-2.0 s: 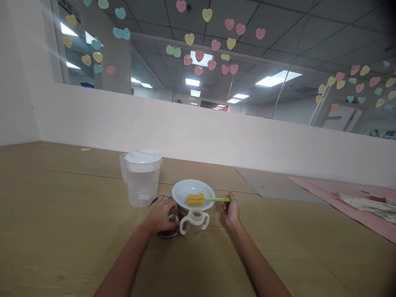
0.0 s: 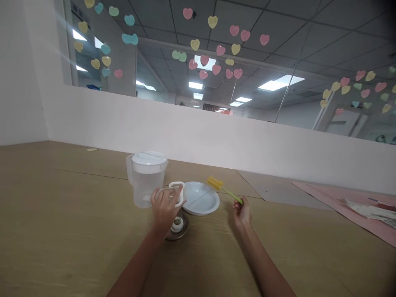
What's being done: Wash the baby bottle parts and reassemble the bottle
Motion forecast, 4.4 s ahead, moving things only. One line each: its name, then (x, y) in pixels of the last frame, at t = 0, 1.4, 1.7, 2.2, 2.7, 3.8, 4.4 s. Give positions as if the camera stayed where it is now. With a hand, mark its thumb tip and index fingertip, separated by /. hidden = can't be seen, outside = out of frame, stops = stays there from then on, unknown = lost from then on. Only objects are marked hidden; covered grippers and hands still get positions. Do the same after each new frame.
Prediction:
clear baby bottle with white handles: (171, 196) (207, 231) stops
yellow sponge brush with green handle: (225, 190) (218, 214) stops
thin wire straw brush: (199, 198) (199, 198) (197, 200) (218, 163) (213, 169) (201, 177) hidden
bottle straw with round valve disc: hidden hidden hidden (182, 181) (194, 189) (193, 193) (191, 194)
left hand: (182, 198)/(182, 188) (161, 208)/(164, 204) (162, 206)/(165, 201) (183, 185)/(184, 182) (195, 192)/(197, 189) (194, 196)/(198, 198) (193, 195)/(197, 197)
right hand: (242, 192)/(239, 199) (203, 193)/(201, 195) (203, 196)/(203, 198) (216, 164)/(217, 163) (206, 171)/(205, 171) (199, 183)/(196, 183) (193, 191)/(187, 187)

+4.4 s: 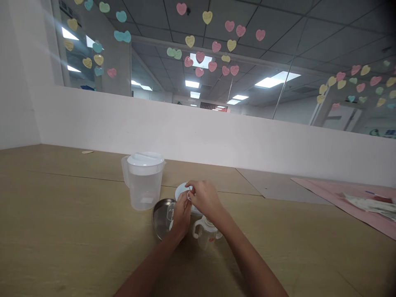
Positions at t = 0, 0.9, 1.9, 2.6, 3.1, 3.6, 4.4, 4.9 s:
thin wire straw brush: hidden hidden hidden hidden hidden (205, 187) (198, 193) (192, 199)
bottle straw with round valve disc: (189, 196) hidden (188, 195) (188, 190) (193, 190) (189, 195) (192, 193) (203, 201)
right hand: (192, 192)/(185, 188) (189, 181)/(190, 201) (186, 189)/(190, 192) (190, 184)/(184, 187) (199, 188)/(189, 183) (220, 168)/(219, 170) (192, 197)/(192, 196) (206, 204)/(205, 204)

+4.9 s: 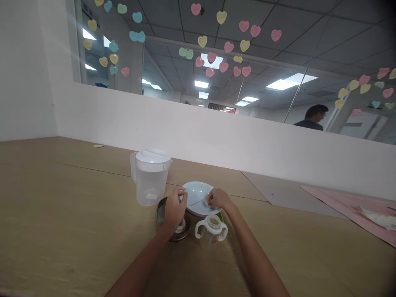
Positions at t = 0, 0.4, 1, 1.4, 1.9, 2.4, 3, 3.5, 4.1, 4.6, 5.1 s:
bottle straw with round valve disc: (207, 201) (206, 192) (212, 187) (209, 199) (213, 217) stops
white screw collar with nipple: (180, 227) (180, 227) (183, 215) (185, 207) (183, 194) (189, 199) (191, 198) (191, 199) (192, 198) stops
left hand: (185, 193)/(186, 192) (181, 196)/(183, 200) (184, 219)/(189, 219) (180, 203)/(184, 199) (178, 196)/(178, 190) (188, 201)/(187, 195) (189, 196)/(191, 192) (187, 198)/(192, 192) (191, 202)/(195, 196) (186, 198)/(189, 186) (186, 198)/(190, 193)
right hand: (210, 205)/(208, 205) (207, 187)/(205, 189) (214, 190)/(211, 193) (214, 203)/(205, 186) (213, 221)/(214, 208) (190, 196)/(190, 198) (190, 187)/(194, 195) (190, 190)/(198, 198) (192, 184)/(194, 195) (190, 194)/(195, 194) (191, 186)/(191, 191)

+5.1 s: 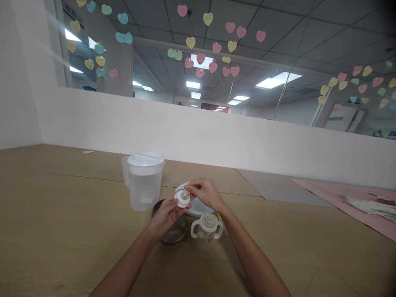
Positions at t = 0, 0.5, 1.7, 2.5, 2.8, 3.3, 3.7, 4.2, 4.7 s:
clear baby bottle with white handles: (206, 231) (206, 231) (206, 231) (206, 231) (205, 230) (198, 228) stops
white screw collar with nipple: (183, 198) (179, 196) (182, 198) (187, 199) (212, 210) (201, 215) stops
left hand: (180, 200)/(185, 195) (179, 203)/(179, 191) (185, 203)/(184, 193) (193, 215)/(188, 197) (211, 242)/(207, 214) (204, 232)/(200, 209) stops
right hand: (185, 188)/(185, 193) (186, 190)/(183, 190) (183, 194)/(181, 194) (192, 196)/(192, 196) (219, 203)/(216, 204) (208, 208)/(202, 211) (210, 208)/(200, 215) (212, 207)/(198, 211) (198, 204)/(206, 210)

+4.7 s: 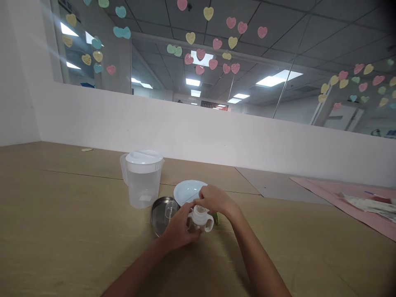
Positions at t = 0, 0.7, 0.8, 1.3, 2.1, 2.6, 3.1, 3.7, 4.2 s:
clear dome bottle cap: (170, 211) (170, 211) (170, 211) (169, 205) (167, 197) (189, 191) (199, 204) stops
left hand: (200, 230)/(199, 206) (200, 232)/(197, 201) (201, 233)/(198, 203) (187, 214)/(183, 190) (172, 197)/(161, 184) (186, 209)/(176, 192) (201, 227)/(193, 198) (201, 226)/(196, 206) (201, 223)/(198, 208)
right hand: (196, 202)/(204, 208) (198, 205)/(194, 203) (199, 205)/(194, 203) (196, 211)/(194, 199) (191, 193)/(193, 188) (192, 201)/(185, 184) (202, 215)/(197, 201) (202, 222)/(198, 203) (203, 223)/(200, 210)

